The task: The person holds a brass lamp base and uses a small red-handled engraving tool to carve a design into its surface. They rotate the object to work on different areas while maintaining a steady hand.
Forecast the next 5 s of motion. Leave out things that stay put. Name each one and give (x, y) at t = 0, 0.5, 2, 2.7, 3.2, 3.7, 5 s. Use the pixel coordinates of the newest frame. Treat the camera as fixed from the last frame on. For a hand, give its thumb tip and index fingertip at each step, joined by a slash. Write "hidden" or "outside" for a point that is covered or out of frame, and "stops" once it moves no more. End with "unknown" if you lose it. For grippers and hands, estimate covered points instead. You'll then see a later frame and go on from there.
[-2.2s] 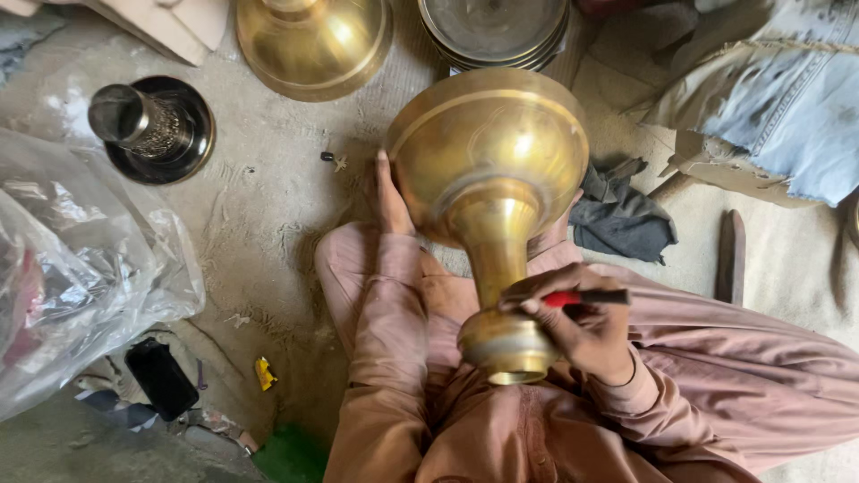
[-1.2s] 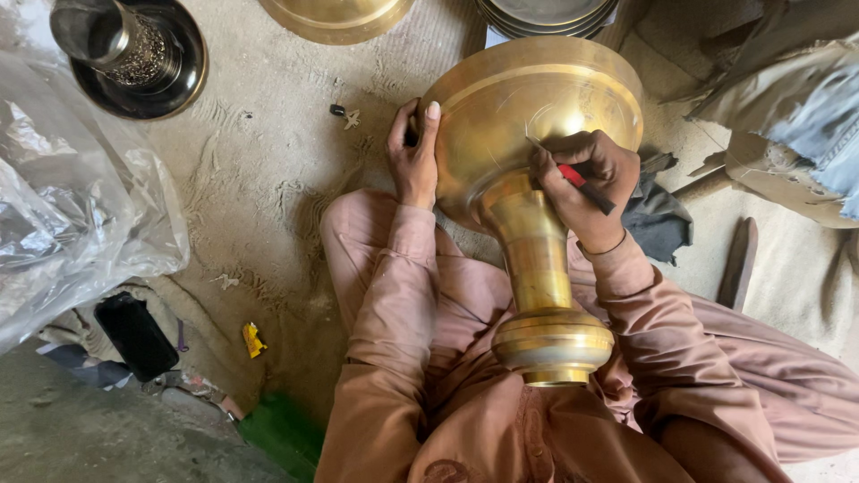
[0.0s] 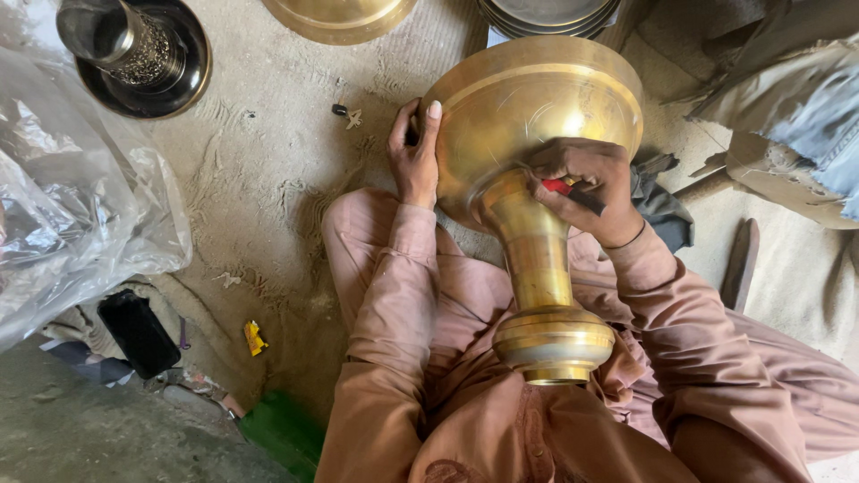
brass lamp base: (529, 182) (529, 183) (534, 180) (537, 176) (535, 177) (534, 178) (496, 177)
red-handled engraving tool: (561, 188) (556, 187) (576, 132) (592, 139) (598, 163) (599, 172) (574, 192)
left hand: (433, 108)/(431, 101) (435, 104)/(432, 100) (439, 103)/(435, 96) (441, 101)/(436, 94) (438, 99)/(436, 93) (435, 100)/(434, 95) (443, 85)/(421, 56)
right hand: (533, 186)/(542, 178) (540, 197)/(541, 182) (565, 138)/(563, 125) (570, 148)/(579, 135) (566, 161)/(580, 150) (572, 167)/(580, 159) (555, 160)/(565, 171)

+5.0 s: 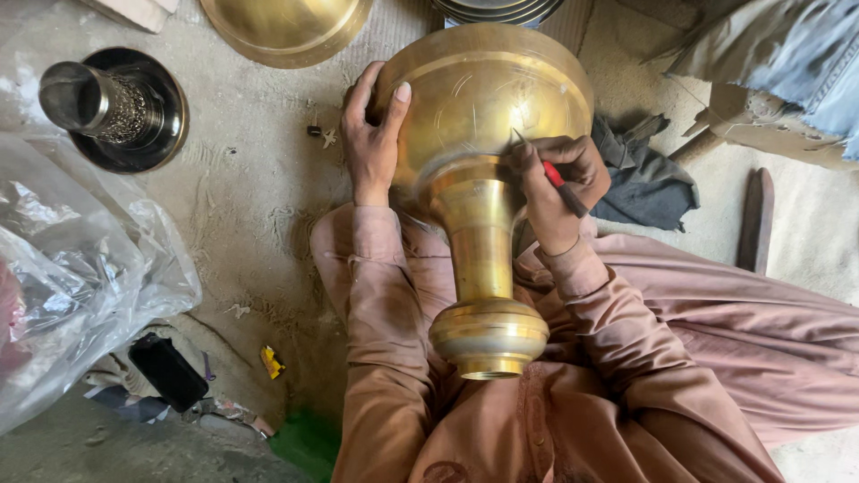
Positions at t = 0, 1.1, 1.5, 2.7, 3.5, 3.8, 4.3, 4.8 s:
red-handled engraving tool: (553, 176) (544, 175) (540, 176) (565, 139) (574, 133) (575, 144) (573, 163) (570, 179)
right hand: (528, 147)/(541, 156) (515, 149)/(530, 162) (506, 153)/(524, 164) (541, 131)/(547, 124) (539, 131)/(552, 124) (541, 141)/(554, 134) (544, 154)/(555, 151) (542, 166)/(554, 165)

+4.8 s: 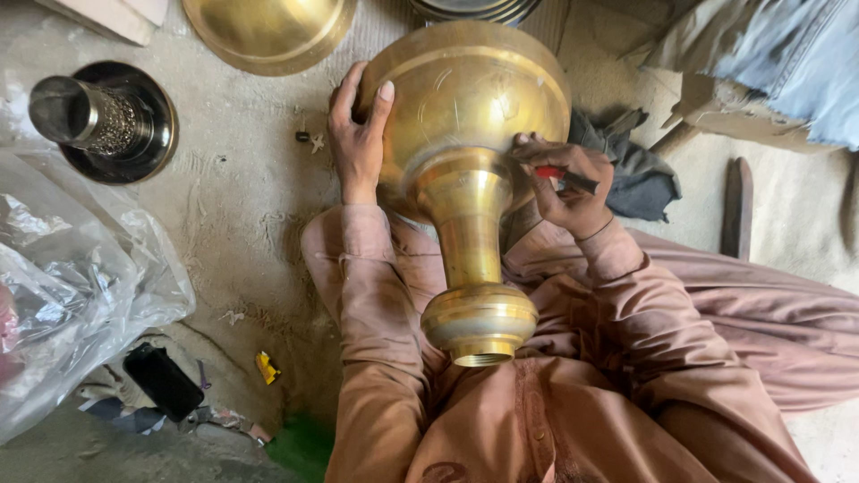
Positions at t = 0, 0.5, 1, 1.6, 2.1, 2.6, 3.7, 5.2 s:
brass lamp base: (464, 165) (439, 170) (474, 189) (473, 169) stops
red-handled engraving tool: (553, 173) (583, 143) (608, 58) (605, 112) (536, 165) (533, 167) (524, 174) (552, 137)
left hand: (386, 88)/(364, 63) (336, 102)/(334, 95) (338, 118)/(361, 114) (394, 74)/(386, 76) (394, 79)/(388, 79) stops
right hand: (526, 162)/(537, 160) (576, 114)/(570, 118) (583, 38)/(598, 33) (573, 100)/(583, 101) (510, 139)/(524, 150) (506, 141)/(520, 154) (493, 160)/(509, 162) (520, 134)/(524, 126)

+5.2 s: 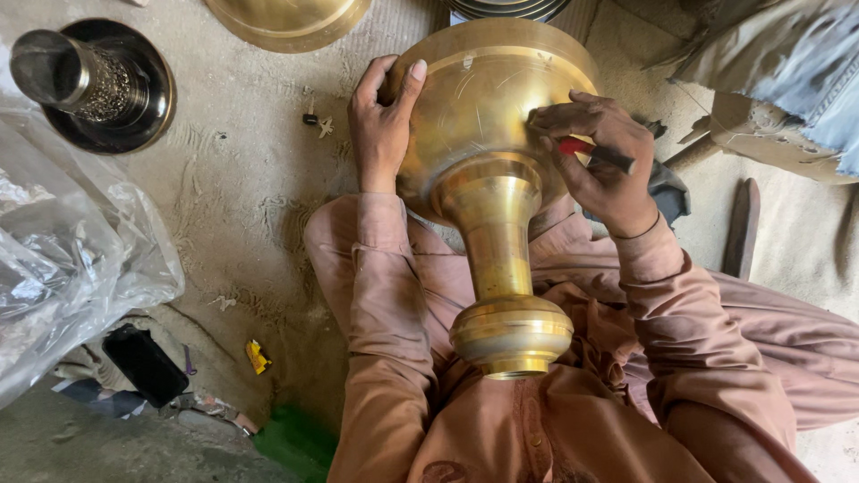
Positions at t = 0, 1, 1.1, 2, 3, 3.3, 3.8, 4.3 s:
brass lamp base: (490, 168) (491, 167) (491, 166) (489, 166) (460, 162) (483, 195) (487, 179) (478, 190)
red-handled engraving tool: (577, 145) (573, 143) (574, 146) (576, 175) (586, 139) (632, 86) (623, 109) (613, 165)
left hand: (420, 66)/(412, 66) (419, 68)/(409, 64) (419, 68)/(409, 64) (416, 65)/(408, 64) (352, 84)/(359, 89) (346, 103)/(370, 114) (387, 95)/(385, 119) (401, 98)/(396, 95)
right hand: (543, 139)/(549, 131) (545, 144)/(553, 131) (543, 146)/(554, 134) (547, 169)/(556, 157) (580, 106)/(584, 110) (613, 56)/(634, 59) (608, 76)/(612, 83) (588, 136)/(598, 140)

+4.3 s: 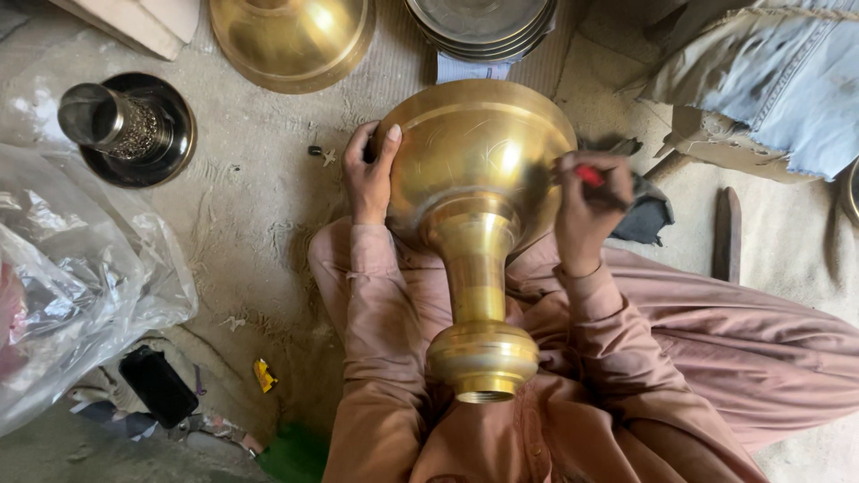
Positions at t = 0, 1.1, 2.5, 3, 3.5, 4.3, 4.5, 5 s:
red-handled engraving tool: (592, 178) (522, 216) (516, 217) (552, 183) (548, 173) (553, 181) (555, 186) (556, 201)
right hand: (567, 154)/(576, 157) (495, 194)/(508, 203) (495, 217)/(502, 208) (527, 183)/(528, 172) (520, 173)/(526, 163) (527, 185)/(532, 171) (528, 184)/(534, 175) (536, 195)/(540, 189)

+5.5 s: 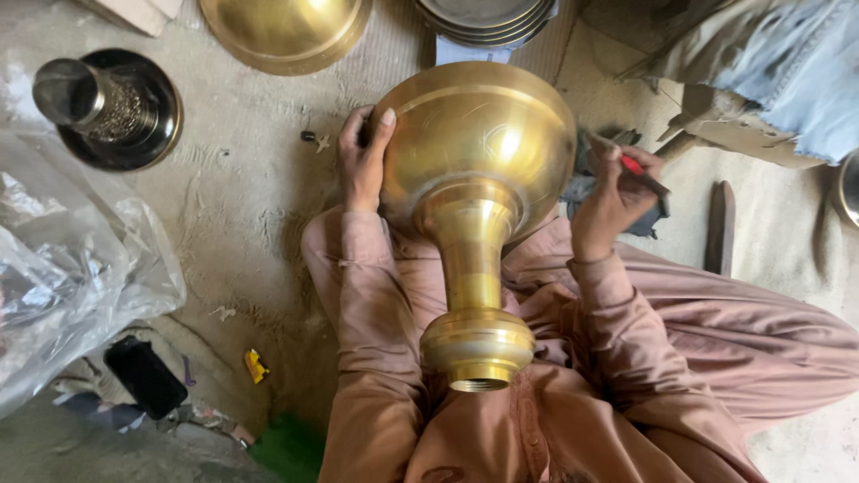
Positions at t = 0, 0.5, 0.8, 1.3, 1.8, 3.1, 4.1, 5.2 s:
red-handled engraving tool: (631, 165) (587, 149) (585, 72) (537, 196) (534, 199) (522, 207) (545, 170) (551, 175)
left hand: (388, 115)/(387, 113) (370, 106)/(378, 111) (362, 117)/(377, 121) (395, 115)/(395, 119) stops
right hand: (608, 151)/(614, 152) (581, 121)/(580, 126) (564, 72)/(579, 65) (515, 178)/(527, 183) (510, 174)/(521, 184) (494, 205)/(504, 197) (517, 169)/(523, 159) (526, 175)/(533, 166)

